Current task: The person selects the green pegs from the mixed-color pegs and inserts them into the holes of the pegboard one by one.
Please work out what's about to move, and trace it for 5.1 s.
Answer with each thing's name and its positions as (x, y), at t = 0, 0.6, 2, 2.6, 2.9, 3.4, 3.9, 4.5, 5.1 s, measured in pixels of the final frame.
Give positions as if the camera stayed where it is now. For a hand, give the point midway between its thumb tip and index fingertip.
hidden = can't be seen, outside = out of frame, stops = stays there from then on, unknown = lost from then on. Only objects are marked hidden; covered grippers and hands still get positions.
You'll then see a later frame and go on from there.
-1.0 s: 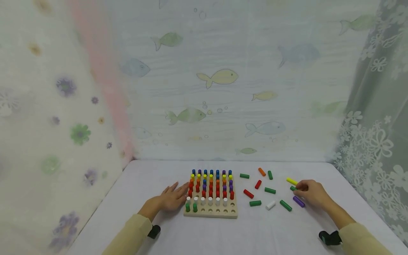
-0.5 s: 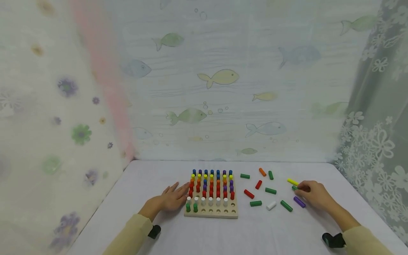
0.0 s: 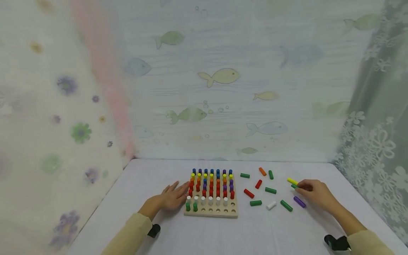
green peg: (295, 187) (286, 184) (260, 188) (249, 190) (245, 194) (237, 197) (229, 199) (218, 201) (209, 205)
right hand: (294, 189) (284, 186) (255, 190) (245, 193) (241, 195) (233, 197) (225, 200) (212, 203) (204, 206)

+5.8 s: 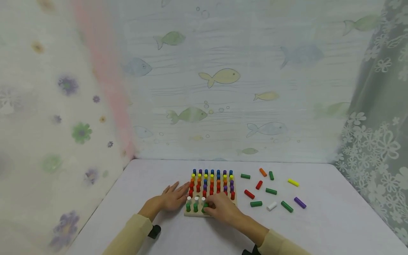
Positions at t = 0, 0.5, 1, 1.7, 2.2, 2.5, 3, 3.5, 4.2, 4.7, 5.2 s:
right hand: (201, 208) (199, 210) (199, 210) (215, 201) (233, 194) (246, 190) (258, 185) (266, 176) (271, 174) stops

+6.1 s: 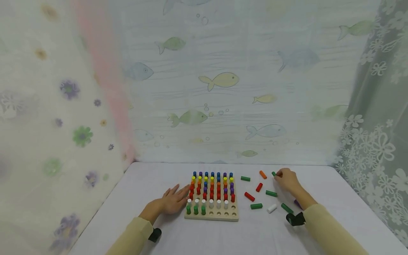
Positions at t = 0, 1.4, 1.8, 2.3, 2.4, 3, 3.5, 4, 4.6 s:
green peg: (275, 175) (267, 180) (262, 183) (254, 189) (252, 191) (242, 195) (232, 201) (221, 206) (215, 209)
right hand: (275, 176) (263, 182) (258, 185) (250, 191) (248, 192) (238, 194) (228, 200) (217, 206) (210, 209)

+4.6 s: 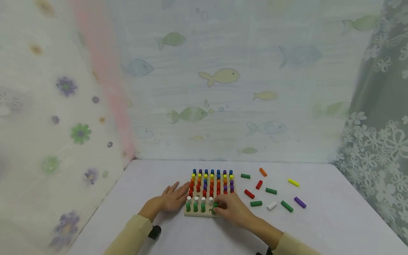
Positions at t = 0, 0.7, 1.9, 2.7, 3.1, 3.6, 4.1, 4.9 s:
green peg: (215, 208) (212, 208) (214, 216) stops
right hand: (210, 208) (207, 209) (214, 214) (246, 194) (252, 186) (249, 179) (248, 180) (245, 183)

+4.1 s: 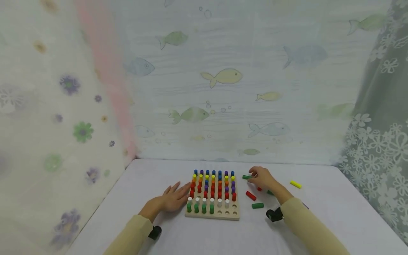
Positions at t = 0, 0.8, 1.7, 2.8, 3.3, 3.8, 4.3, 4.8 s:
green peg: (247, 177) (247, 178) (251, 175) (251, 184) (245, 193) (236, 204) (227, 207) (223, 209)
right hand: (247, 177) (244, 179) (248, 177) (248, 185) (242, 194) (232, 203) (224, 208) (220, 210)

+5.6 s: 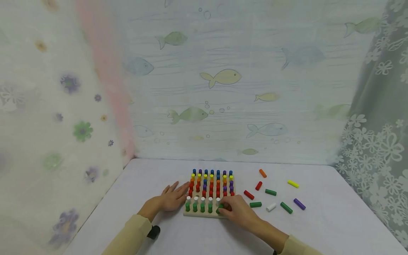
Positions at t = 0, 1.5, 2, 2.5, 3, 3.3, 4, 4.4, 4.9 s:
right hand: (216, 209) (216, 213) (229, 205) (241, 199) (255, 192) (261, 190) (267, 189) stops

